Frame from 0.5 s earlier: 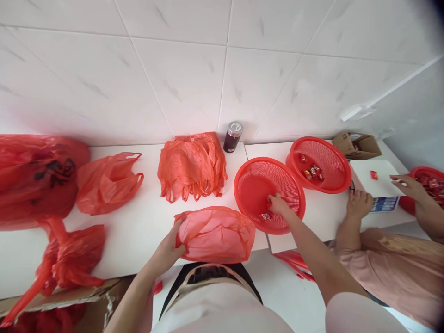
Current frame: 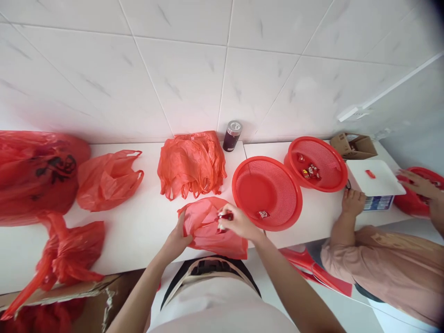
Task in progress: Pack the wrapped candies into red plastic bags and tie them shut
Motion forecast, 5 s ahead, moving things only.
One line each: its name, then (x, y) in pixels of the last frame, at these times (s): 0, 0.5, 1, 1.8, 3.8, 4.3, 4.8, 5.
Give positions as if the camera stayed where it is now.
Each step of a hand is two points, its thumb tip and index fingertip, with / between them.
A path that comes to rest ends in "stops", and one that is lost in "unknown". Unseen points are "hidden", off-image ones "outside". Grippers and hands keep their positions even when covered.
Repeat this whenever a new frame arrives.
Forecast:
red plastic bag: (212, 227) (214, 231) (211, 231) (210, 235) (207, 241) (210, 243) (209, 244) (208, 247)
handful of red wrapped candies: (223, 220) (206, 225) (206, 225) (206, 225) (202, 241) (203, 246) (199, 244) (198, 246)
red and white wrapped candy: (264, 214) (251, 200) (256, 198) (207, 240) hidden hidden hidden hidden
left hand: (190, 236)/(185, 208) (189, 236)/(190, 209) (183, 229)/(174, 207) (180, 241)/(181, 241) (172, 249)/(176, 250) (176, 254)/(180, 257) (173, 252)/(175, 258) (172, 251)/(174, 256)
right hand: (221, 220)/(226, 216) (246, 203)/(244, 199) (249, 202)/(252, 203) (239, 240)/(237, 231) (245, 241)/(245, 234) (249, 241)/(244, 238) (237, 245)/(243, 240) (241, 248)/(241, 245)

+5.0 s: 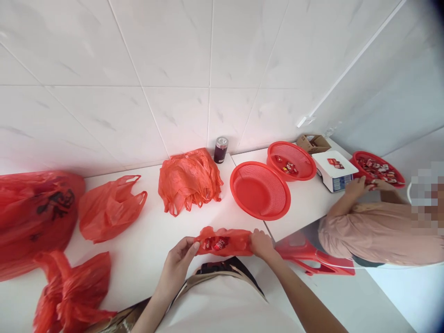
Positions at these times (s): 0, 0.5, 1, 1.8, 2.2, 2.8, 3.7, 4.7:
red plastic bag: (223, 242) (212, 244) (194, 260) (194, 256) (199, 258) (199, 254) (196, 255) (204, 246)
left hand: (198, 241)/(199, 248) (187, 251)/(193, 253) (205, 250)/(207, 259) (191, 264)/(202, 265) (188, 260)/(193, 263) (188, 249)/(197, 234) (182, 247)/(193, 238) (179, 266)/(180, 288)
right hand: (251, 241)/(250, 240) (239, 226)/(235, 226) (201, 261)/(177, 260) (203, 236)/(192, 230) (201, 240)/(191, 228) (196, 241)/(204, 242) (203, 226)/(209, 228) (220, 206)/(223, 211)

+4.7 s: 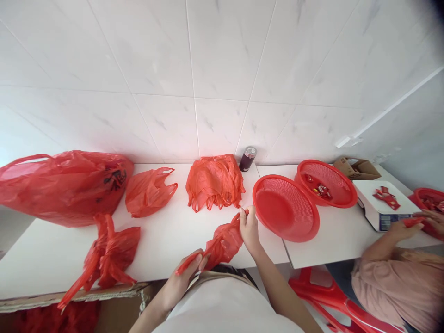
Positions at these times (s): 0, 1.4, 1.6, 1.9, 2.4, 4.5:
red plastic bag: (223, 243) (146, 246) (138, 247) (133, 250) stops
round red plastic basket: (286, 208) (286, 208) (286, 208) (286, 208) (286, 207) (312, 179)
round red plastic basket: (325, 183) (325, 183) (325, 183) (325, 183) (325, 183) (270, 211)
left hand: (203, 251)/(200, 271) (142, 246)/(142, 247) (131, 250)/(126, 245) (172, 244)/(174, 238) (193, 236)/(195, 231) (230, 235)/(230, 237)
right hand: (243, 209)/(245, 215) (239, 227)/(241, 223) (236, 227)/(238, 224) (241, 226)/(243, 223) (266, 222)/(267, 221) (288, 240)/(283, 234)

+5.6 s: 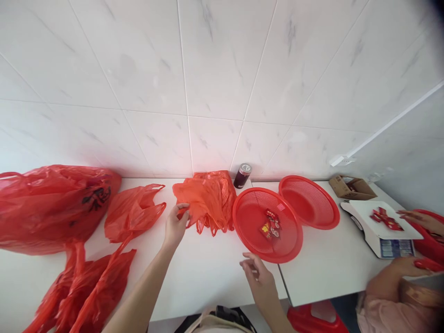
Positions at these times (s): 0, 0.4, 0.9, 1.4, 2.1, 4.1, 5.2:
red plastic bag: (198, 199) (203, 252) (218, 292) (223, 280) (232, 265) (229, 265) (228, 261)
handful of red and yellow wrapped candies: (267, 228) (267, 228) (267, 228) (267, 228) (268, 228) (265, 220) (231, 261)
handful of red and white wrapped candies: (273, 219) (273, 219) (273, 219) (273, 219) (273, 219) (273, 219) (272, 231)
left hand: (190, 212)/(189, 209) (199, 277)/(204, 271) (207, 287)/(211, 282) (177, 291)/(201, 278) (201, 283)/(202, 249) (203, 282)/(199, 248) (204, 267)/(200, 244)

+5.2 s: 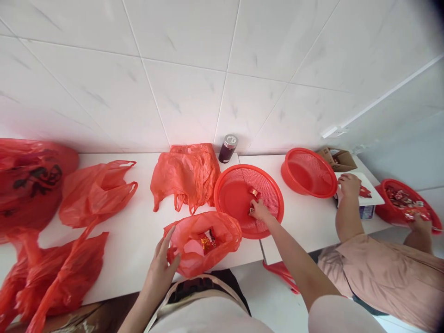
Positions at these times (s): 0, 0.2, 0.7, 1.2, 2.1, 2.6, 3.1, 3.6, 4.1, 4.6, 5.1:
red plastic bag: (203, 241) (204, 240) (203, 247) (194, 249) (173, 267) (151, 275) (134, 298) (132, 297) outside outside (136, 314)
handful of red and yellow wrapped candies: (207, 240) (207, 240) (207, 240) (196, 251) (179, 258) (172, 261) hidden hidden hidden hidden hidden
handful of red and white wrapped candies: (253, 205) (255, 196) (253, 199) (176, 265) (121, 301) (75, 323) hidden hidden hidden hidden hidden
left hand: (177, 250)/(173, 227) (180, 249)/(172, 228) (174, 251)/(159, 240) (167, 248)/(171, 246) (132, 264)/(144, 255) (86, 284)/(95, 278) (58, 319)/(79, 307) (69, 319)/(94, 283) (139, 324)/(153, 311) (128, 314)/(137, 327) (131, 294)/(142, 290)
right hand: (250, 214)/(250, 206) (253, 201)/(253, 198) (248, 196)/(250, 193) (195, 242)/(193, 231) (223, 246)/(227, 251) (205, 254)/(205, 246) (213, 261)/(215, 247) (190, 274)/(190, 279) outside outside (136, 296)/(131, 296)

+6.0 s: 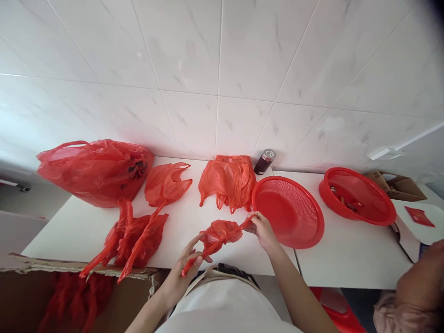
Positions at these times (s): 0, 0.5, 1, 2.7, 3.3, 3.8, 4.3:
red plastic bag: (221, 235) (213, 255) (214, 255) hidden (163, 233) (161, 236) (156, 232)
right hand: (248, 215)/(252, 220) (225, 253)/(226, 253) (223, 237)/(223, 246) (227, 237)/(226, 242) (228, 245)/(228, 249) stops

